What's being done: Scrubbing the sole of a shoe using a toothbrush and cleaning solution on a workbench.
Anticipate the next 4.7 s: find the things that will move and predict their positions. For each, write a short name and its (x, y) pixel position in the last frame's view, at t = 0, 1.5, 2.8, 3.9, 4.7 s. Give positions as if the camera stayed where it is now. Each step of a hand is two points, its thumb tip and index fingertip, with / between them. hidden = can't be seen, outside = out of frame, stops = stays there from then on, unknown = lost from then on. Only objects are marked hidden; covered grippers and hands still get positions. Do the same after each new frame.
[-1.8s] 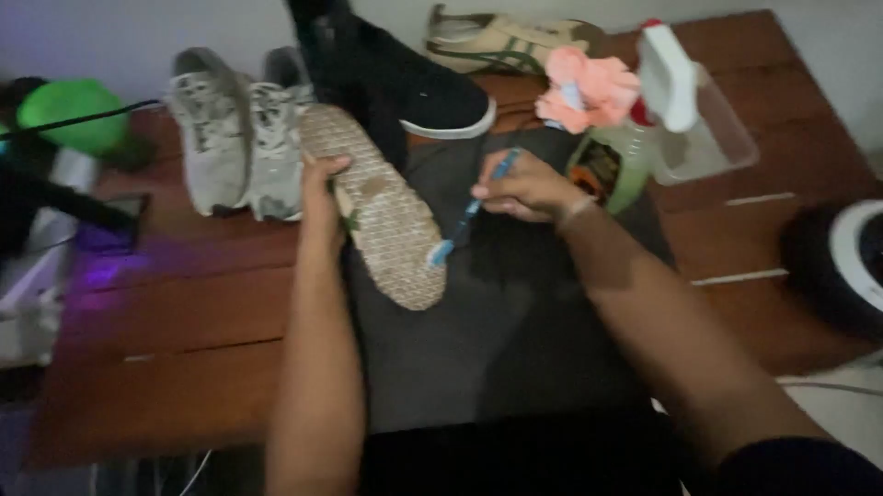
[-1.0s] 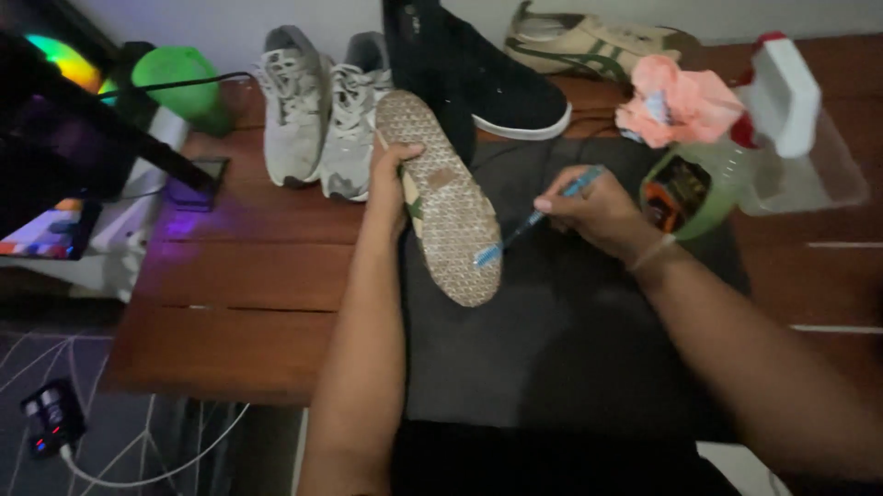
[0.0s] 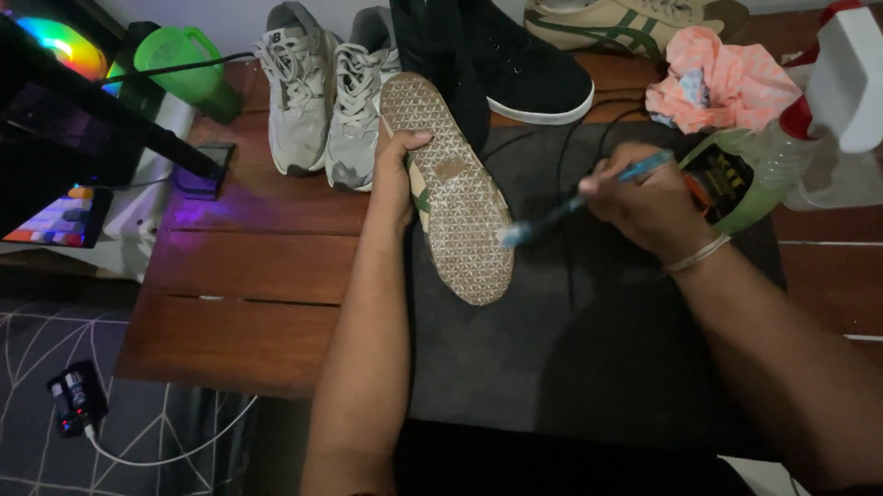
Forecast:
blue toothbrush: (585, 198) (554, 209) (543, 219) (564, 210) (565, 217)
right hand: (584, 184)/(607, 187) (556, 196)/(565, 198) (542, 205)/(549, 203) (559, 201)/(568, 200) (563, 212)/(573, 207)

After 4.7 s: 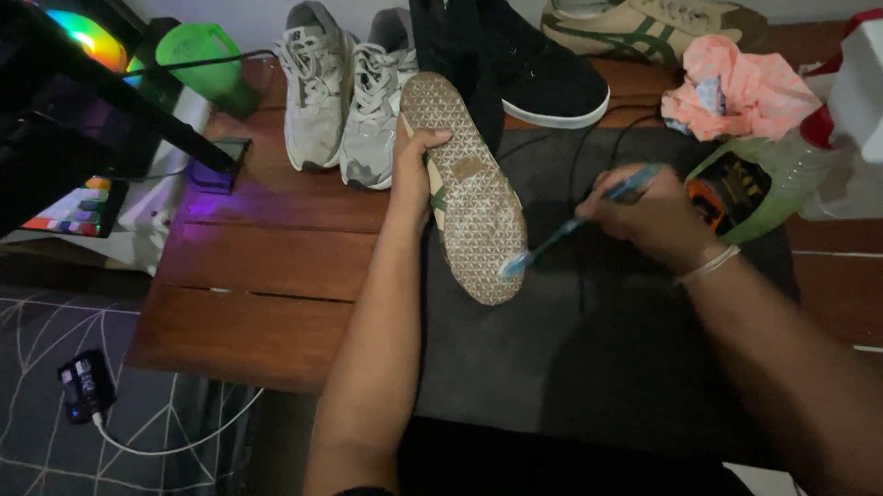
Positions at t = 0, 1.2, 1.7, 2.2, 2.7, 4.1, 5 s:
blue toothbrush: (581, 220) (553, 255) (564, 242) (581, 221) (578, 223) (547, 251) (560, 227)
right hand: (579, 216)/(589, 211) (549, 251)/(557, 239) (560, 237)/(574, 226) (580, 204)/(592, 201) (585, 214)/(590, 208) (546, 246)/(552, 231) (562, 214)/(568, 215)

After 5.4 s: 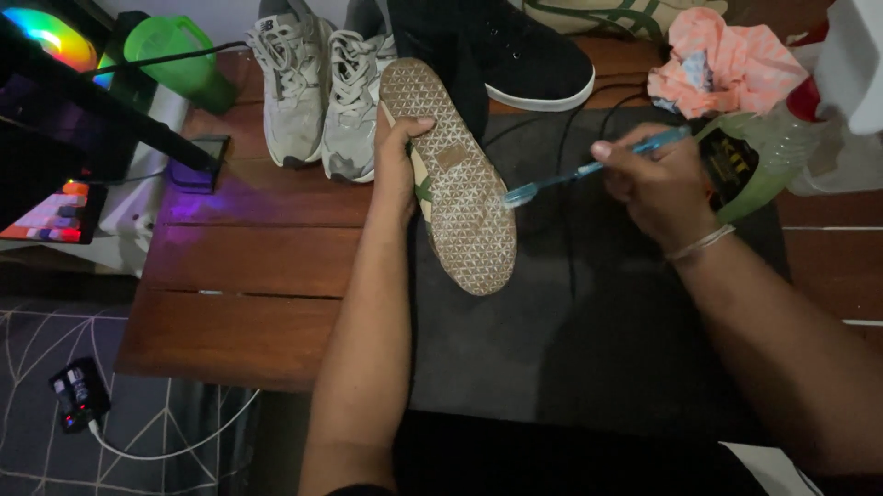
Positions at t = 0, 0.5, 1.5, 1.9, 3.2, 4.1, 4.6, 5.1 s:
blue toothbrush: (597, 167) (588, 171) (566, 185) (547, 210) (560, 210) (577, 197) (545, 231) (543, 231)
right hand: (597, 145)/(615, 156) (593, 150)/(602, 161) (567, 162)/(579, 173) (544, 195)/(558, 199) (553, 200)/(577, 199) (570, 178)/(591, 183) (534, 224)/(546, 223) (529, 223)/(540, 225)

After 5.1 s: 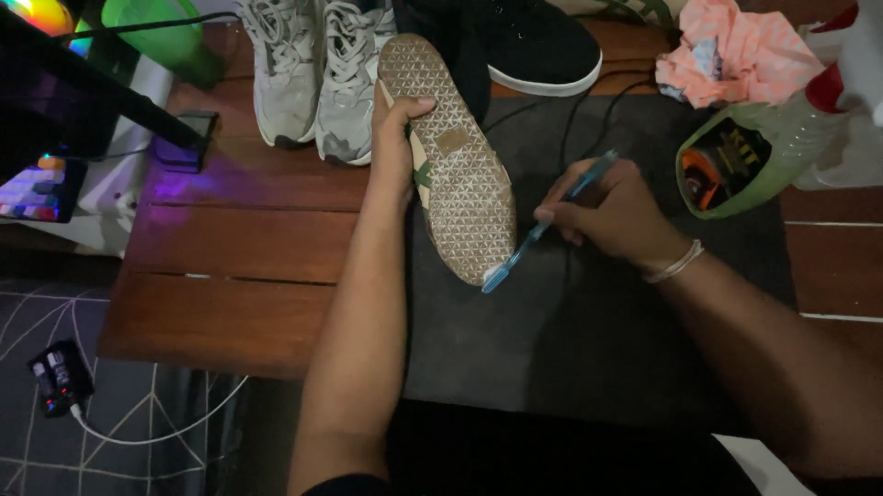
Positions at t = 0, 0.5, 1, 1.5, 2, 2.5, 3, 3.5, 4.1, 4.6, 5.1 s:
blue toothbrush: (550, 220) (548, 215) (556, 196) (556, 193) (561, 188) (554, 191) (539, 215) (545, 203) (560, 185) (578, 162) (563, 197)
right hand: (536, 211)/(547, 214) (536, 204)/(553, 211) (552, 177)/(567, 186) (554, 174)/(570, 184) (560, 165)/(573, 183) (549, 170)/(552, 184) (530, 202)/(543, 213) (540, 188)/(552, 206) (558, 169)/(570, 182) (583, 146)/(591, 160) (558, 179)/(573, 189)

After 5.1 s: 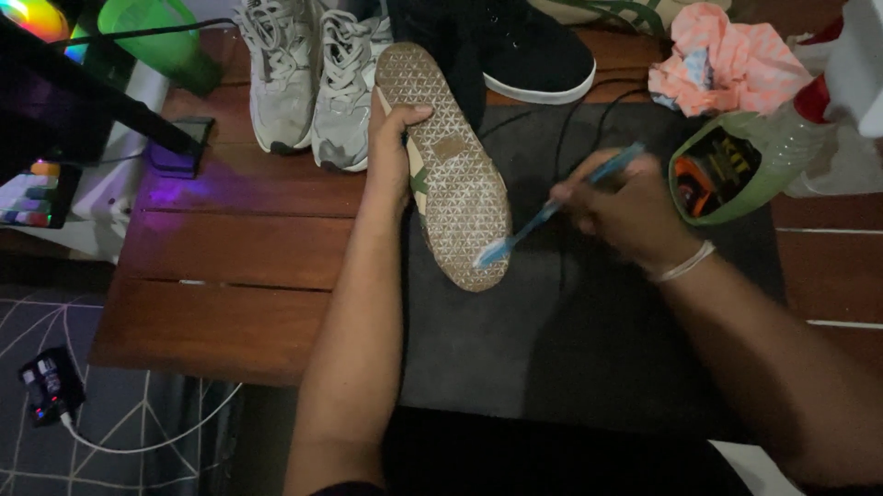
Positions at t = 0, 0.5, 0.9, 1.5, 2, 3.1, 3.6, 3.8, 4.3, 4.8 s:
blue toothbrush: (559, 204) (570, 204) (562, 214) (593, 175) (580, 187) (558, 200) (552, 199) (528, 229) (534, 217) (524, 219)
right hand: (554, 186)/(569, 195) (558, 191)/(577, 197) (552, 205)/(569, 202) (585, 159)/(604, 168) (570, 174)/(587, 179) (549, 183)/(565, 194) (544, 184)/(561, 196) (519, 221)/(531, 224) (532, 202)/(537, 208) (527, 202)/(530, 210)

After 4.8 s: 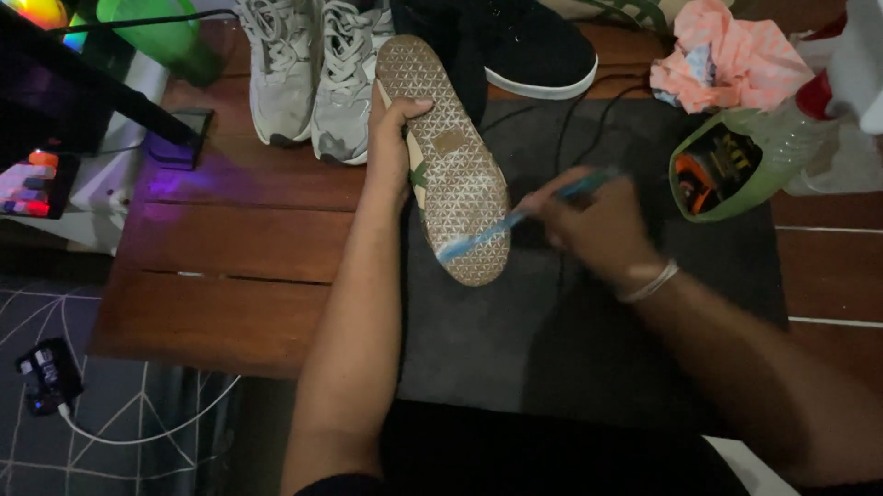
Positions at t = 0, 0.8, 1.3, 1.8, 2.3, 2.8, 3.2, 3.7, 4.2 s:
blue toothbrush: (526, 215) (561, 176) (562, 178) (565, 175) (574, 166) (573, 169) (598, 150) (589, 157) (600, 147)
right hand: (529, 198)/(531, 206) (566, 157)/(573, 168) (560, 160)/(572, 176) (566, 155)/(578, 172) (581, 146)/(589, 161) (579, 146)/(589, 163) (604, 126)/(616, 148) (597, 132)/(613, 152) (605, 125)/(619, 141)

